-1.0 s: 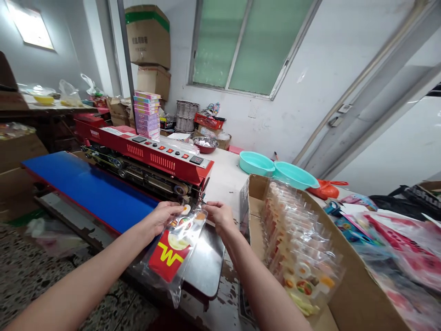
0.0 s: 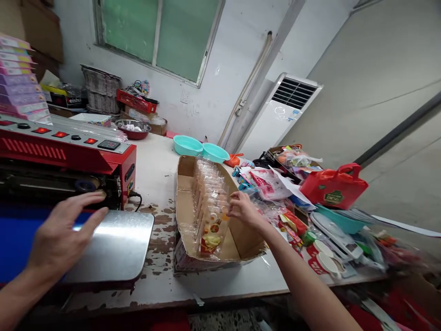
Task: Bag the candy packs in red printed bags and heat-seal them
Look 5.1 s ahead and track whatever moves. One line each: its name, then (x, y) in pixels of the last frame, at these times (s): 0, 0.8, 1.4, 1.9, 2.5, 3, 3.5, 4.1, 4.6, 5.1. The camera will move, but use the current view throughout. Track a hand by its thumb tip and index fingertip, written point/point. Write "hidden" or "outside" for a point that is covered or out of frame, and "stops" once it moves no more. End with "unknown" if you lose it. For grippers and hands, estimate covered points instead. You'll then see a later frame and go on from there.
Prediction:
clear bag with red fries-shaped candy pack: (214, 230) (138, 246) (94, 287) (88, 286) (83, 261) hidden hidden hidden hidden hidden
clear bag with red fries-shaped candy pack: hidden (210, 224) (210, 224) (210, 224) (210, 224) (210, 224) (212, 224) (150, 235) (94, 277) (95, 281)
right hand: (228, 215)/(230, 211) (169, 192)/(175, 195) (137, 213)/(150, 218) (132, 214)/(144, 217) (123, 199)/(137, 194) (131, 184)/(137, 186) (227, 207)/(229, 205) (186, 184)/(191, 189) (135, 210)/(145, 213) (126, 211)/(137, 212)

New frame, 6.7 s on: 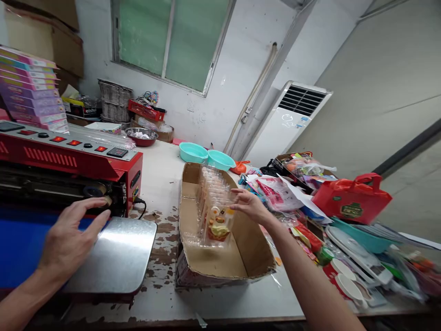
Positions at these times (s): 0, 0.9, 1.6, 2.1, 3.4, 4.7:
clear bag with red fries-shaped candy pack: (219, 223) (86, 286) (23, 237) outside outside hidden
clear bag with red fries-shaped candy pack: hidden (213, 220) (213, 220) (215, 220) (87, 273) outside
clear bag with red fries-shaped candy pack: hidden hidden hidden hidden (204, 215) (213, 215)
left hand: (106, 211)/(105, 202) (123, 198)/(117, 206) unknown
right hand: (228, 206)/(234, 207) (129, 211)/(139, 211) (124, 192)/(134, 193) (232, 206)/(232, 198) (126, 207)/(137, 201) (224, 201)/(227, 196)

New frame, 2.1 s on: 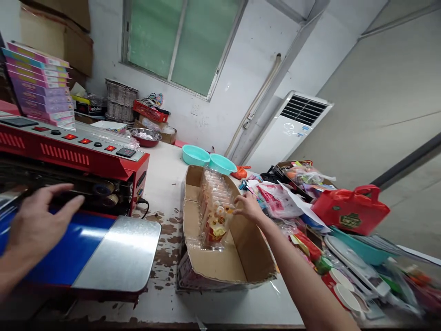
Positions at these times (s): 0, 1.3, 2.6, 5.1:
clear bag with red fries-shaped candy pack: (218, 224) (100, 269) (3, 197) hidden
right hand: (235, 212)/(235, 203) (135, 207)/(145, 201) (227, 206)/(231, 201) (224, 199)/(230, 198)

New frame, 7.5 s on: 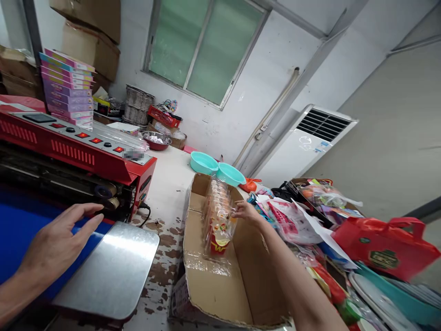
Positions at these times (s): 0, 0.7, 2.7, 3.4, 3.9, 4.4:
clear bag with red fries-shaped candy pack: (223, 231) (141, 263) outside outside hidden hidden
clear bag with red fries-shaped candy pack: hidden (207, 251) (178, 211) (55, 314) (74, 297) (69, 302)
left hand: (100, 217)/(102, 208) (159, 194)/(159, 194) (184, 209)/(180, 189) (103, 265)/(120, 235) (119, 255)/(114, 262) (120, 254)/(114, 256)
right hand: (230, 216)/(238, 214) (175, 204)/(179, 201) (168, 219)/(205, 181) (131, 257)/(136, 241) (137, 249)/(136, 246) (132, 252)/(133, 252)

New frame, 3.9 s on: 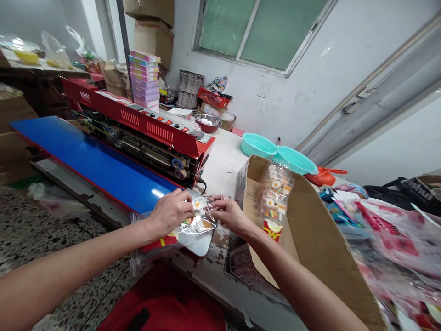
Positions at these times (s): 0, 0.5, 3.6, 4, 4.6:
clear bag with red fries-shaped candy pack: (176, 230) (175, 232) (132, 154) hidden hidden
clear bag with red fries-shaped candy pack: (273, 219) (273, 219) (277, 210) (246, 187) (189, 229)
left hand: (194, 213)/(190, 217) (194, 213)/(190, 213) (184, 170)/(176, 158) (246, 184)/(234, 166) (199, 184)/(202, 187)
right hand: (207, 213)/(205, 210) (204, 213)/(203, 214) (266, 212)/(298, 205) (233, 193)/(275, 160) (214, 187)/(215, 190)

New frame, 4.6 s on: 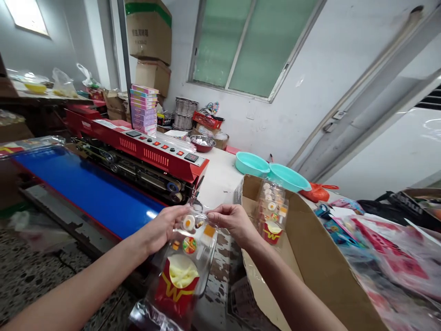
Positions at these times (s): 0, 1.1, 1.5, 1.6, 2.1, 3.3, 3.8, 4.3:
clear bag with red fries-shaped candy pack: (181, 267) (137, 197) (128, 183) (128, 183) (128, 183) hidden hidden hidden
clear bag with red fries-shaped candy pack: (273, 223) (273, 223) (279, 241) (279, 222) (215, 243) (173, 247) (145, 213) (120, 181)
clear bag with red fries-shaped candy pack: hidden hidden hidden hidden hidden (267, 246) (267, 246) (271, 235)
right hand: (207, 215)/(209, 217) (242, 195)/(252, 191) (266, 246)/(294, 238) (266, 232)/(297, 221) (220, 219)/(250, 183) (199, 205)/(206, 202) (259, 199)/(265, 196) (261, 245)/(282, 230)

